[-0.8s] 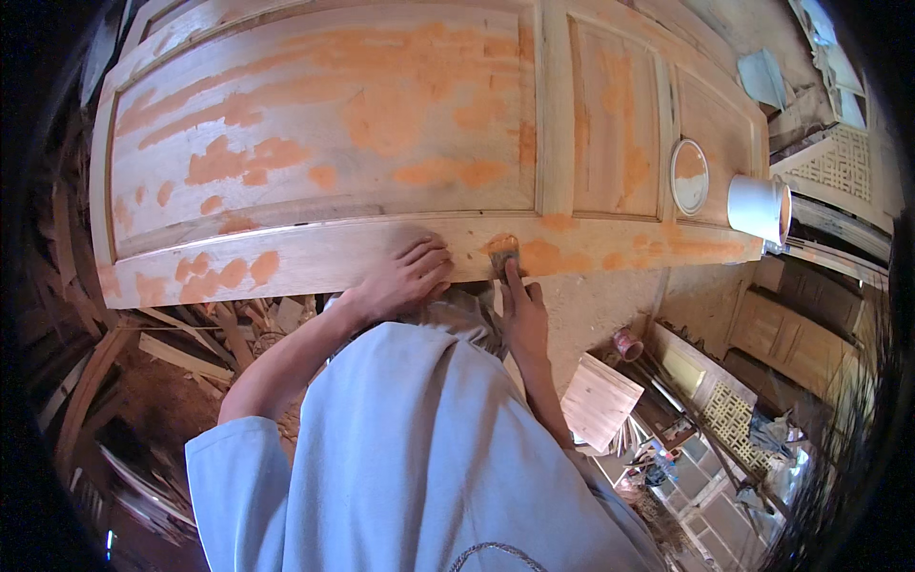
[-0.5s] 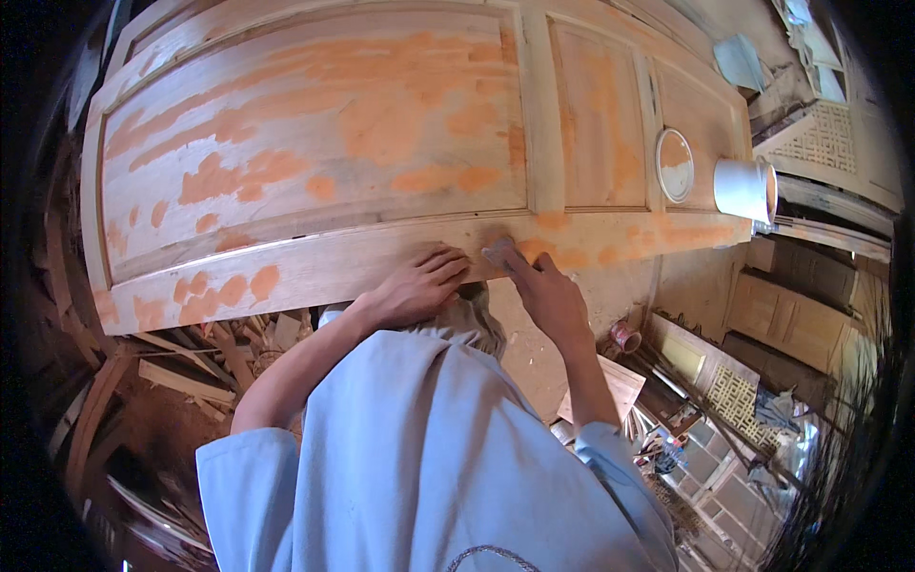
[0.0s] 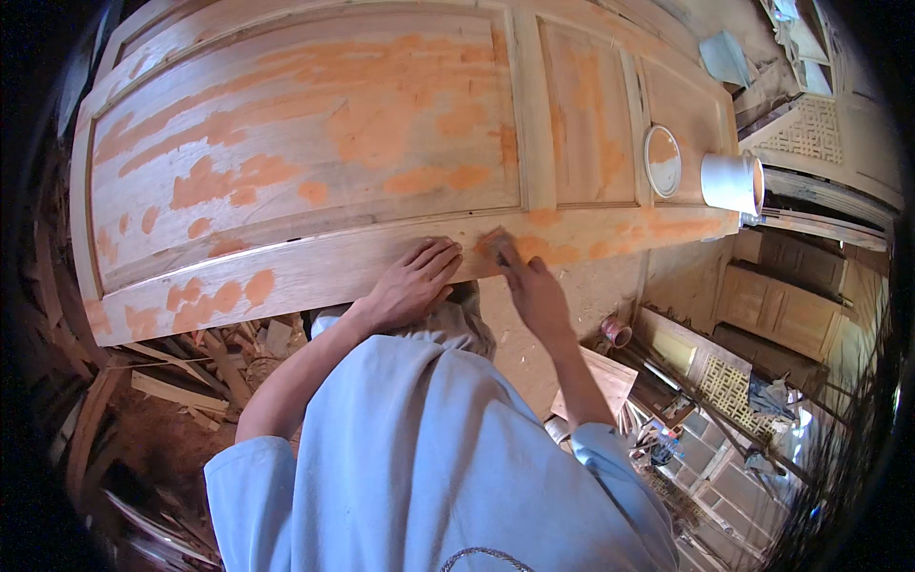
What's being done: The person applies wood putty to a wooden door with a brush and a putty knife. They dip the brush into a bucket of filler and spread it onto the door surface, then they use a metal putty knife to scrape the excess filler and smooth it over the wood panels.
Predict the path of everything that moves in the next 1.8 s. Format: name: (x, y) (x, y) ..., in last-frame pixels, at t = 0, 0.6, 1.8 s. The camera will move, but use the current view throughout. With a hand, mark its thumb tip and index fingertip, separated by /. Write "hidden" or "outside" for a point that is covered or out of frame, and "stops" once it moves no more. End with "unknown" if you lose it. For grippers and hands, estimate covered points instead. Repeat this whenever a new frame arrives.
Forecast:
metal putty knife: (502, 252) (517, 273) (522, 312)
left hand: (447, 285)/(453, 258) (422, 284)/(425, 273) (125, 287)/(116, 291)
right hand: (510, 274)/(509, 248) (519, 289)/(520, 266) (536, 292)/(537, 273)

